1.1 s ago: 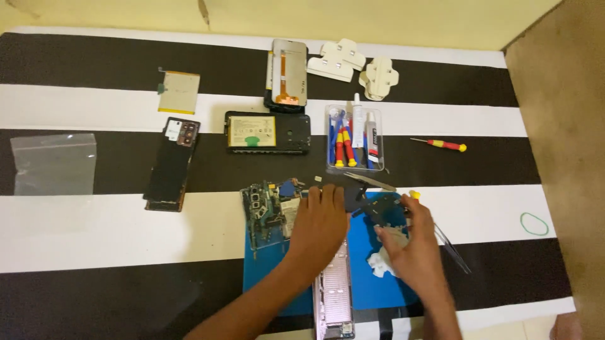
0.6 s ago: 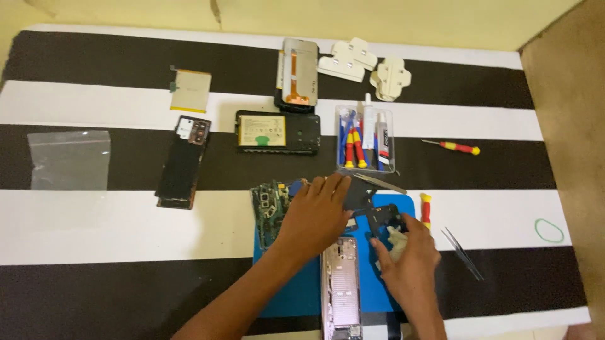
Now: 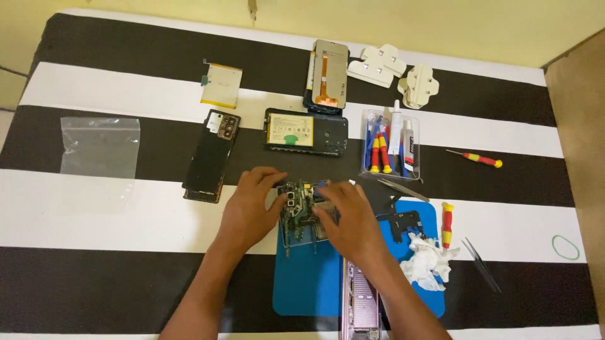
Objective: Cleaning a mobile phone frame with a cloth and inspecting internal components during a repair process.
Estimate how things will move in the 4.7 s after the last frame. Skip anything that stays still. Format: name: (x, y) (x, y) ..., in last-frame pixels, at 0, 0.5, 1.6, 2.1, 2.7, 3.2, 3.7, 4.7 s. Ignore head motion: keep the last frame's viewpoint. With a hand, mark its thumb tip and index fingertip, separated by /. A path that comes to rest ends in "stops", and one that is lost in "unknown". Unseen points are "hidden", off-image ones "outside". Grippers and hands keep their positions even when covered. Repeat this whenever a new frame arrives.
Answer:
green phone motherboard with cameras: (296, 202) (294, 200) (296, 201) (296, 201) (296, 201) (296, 201) (302, 204) (312, 194)
black charging coil sheet: (378, 197) (378, 197) (371, 203) (371, 208) (373, 205) (379, 199) stops
left hand: (280, 194)/(284, 176) (284, 201)/(286, 180) (278, 247)/(273, 250) (278, 251)/(270, 254) (294, 250)/(285, 255) (296, 250)/(290, 255) (300, 250)/(295, 255) (295, 249)/(288, 252)
right hand: (319, 204)/(319, 189) (302, 196)/(302, 180) (347, 227)/(345, 213) (387, 205)/(383, 199) (376, 210)/(372, 206) (336, 230)/(333, 228) (326, 237)/(324, 236) (338, 235)/(337, 244)

